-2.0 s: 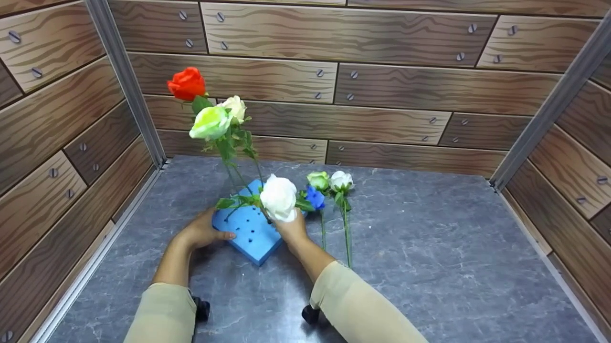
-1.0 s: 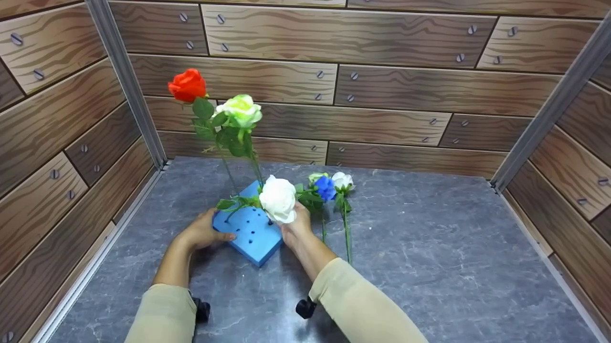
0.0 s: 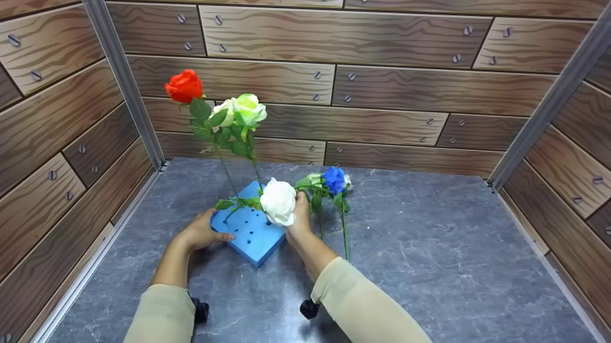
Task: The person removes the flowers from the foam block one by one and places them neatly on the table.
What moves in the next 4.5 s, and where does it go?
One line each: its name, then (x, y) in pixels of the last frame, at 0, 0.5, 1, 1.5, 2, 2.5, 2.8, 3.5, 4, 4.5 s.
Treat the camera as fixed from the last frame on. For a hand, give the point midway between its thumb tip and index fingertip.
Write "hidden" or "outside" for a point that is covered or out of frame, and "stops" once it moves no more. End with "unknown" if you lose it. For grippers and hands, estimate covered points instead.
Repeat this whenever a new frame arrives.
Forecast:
blue rose: (334, 180) (336, 168) (338, 160) (325, 147) (318, 144) (322, 147) (326, 150) (341, 159) (350, 167) (363, 171)
right hand: (295, 199) (300, 195) (303, 196) (303, 197) (311, 202) (318, 207) (324, 210) (342, 222) (355, 230) (367, 233)

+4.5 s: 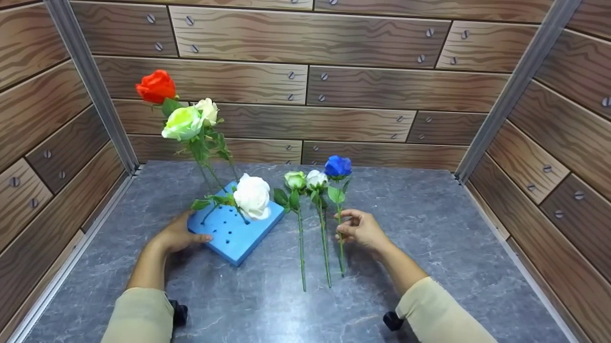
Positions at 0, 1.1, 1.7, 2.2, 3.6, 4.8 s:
blue rose: (338, 168) (346, 187) (343, 194) stops
large yellow-green rose: (182, 123) (182, 123) (182, 123) (182, 123) (182, 123) (184, 140)
right hand: (344, 227) (357, 236) (356, 239) (356, 238) (279, 214) (253, 215)

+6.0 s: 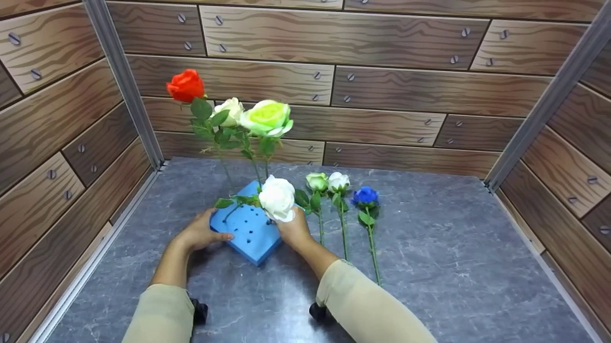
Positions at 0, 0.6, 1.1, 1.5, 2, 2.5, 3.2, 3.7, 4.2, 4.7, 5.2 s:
large yellow-green rose: (266, 118) (287, 96) (302, 99) (317, 102) (320, 104) (332, 110) (348, 115) (353, 118) (359, 120) (367, 125) (378, 135)
right hand: (284, 215) (289, 209) (297, 207) (309, 212) (315, 218) (324, 223) (336, 230) (343, 234) (354, 237) (368, 244) (381, 252)

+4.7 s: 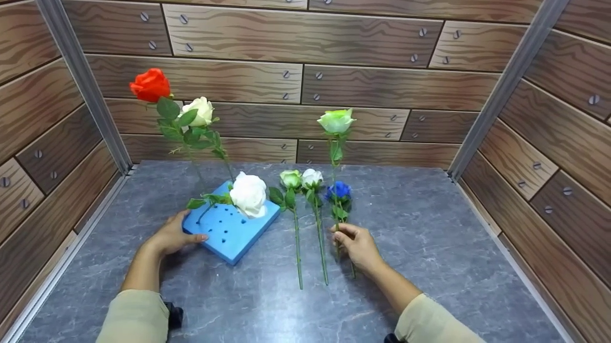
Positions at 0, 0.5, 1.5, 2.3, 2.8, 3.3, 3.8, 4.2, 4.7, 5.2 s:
large yellow-green rose: (336, 121) (346, 130) (361, 158) (354, 179) stops
right hand: (341, 236) (354, 243) (377, 257) (380, 259) (380, 257) (379, 256) (379, 257) (375, 245) (356, 227) (318, 225)

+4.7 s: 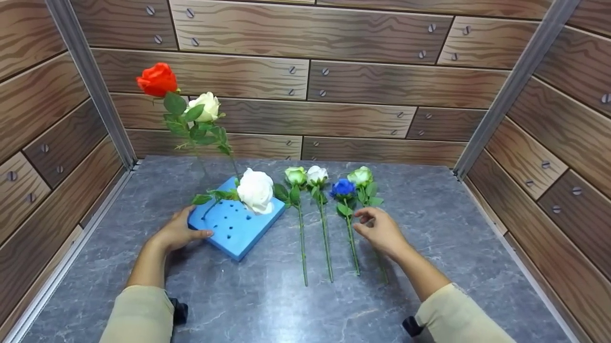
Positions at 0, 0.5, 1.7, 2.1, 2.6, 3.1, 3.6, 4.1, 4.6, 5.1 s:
large white rose: (256, 191) (256, 191) (256, 191) (256, 191) (257, 191) (274, 183) (276, 179) (281, 158) (290, 150) (300, 134)
right hand: (361, 225) (323, 223) (234, 225) (224, 220) (217, 214) (220, 219) (221, 218) (223, 214) (229, 207) (237, 206)

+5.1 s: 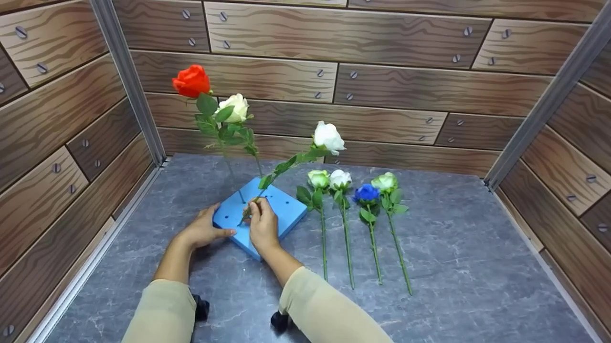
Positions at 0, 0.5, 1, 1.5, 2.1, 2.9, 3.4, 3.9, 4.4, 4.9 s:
large white rose: (327, 137) (340, 142) (331, 123) (340, 127) (346, 134) (350, 130) (344, 133) (352, 139) (362, 140) (372, 142)
right hand: (260, 207) (262, 207) (272, 210) (282, 216) (295, 227) (312, 238) (321, 247) (335, 255) (349, 257) (364, 257)

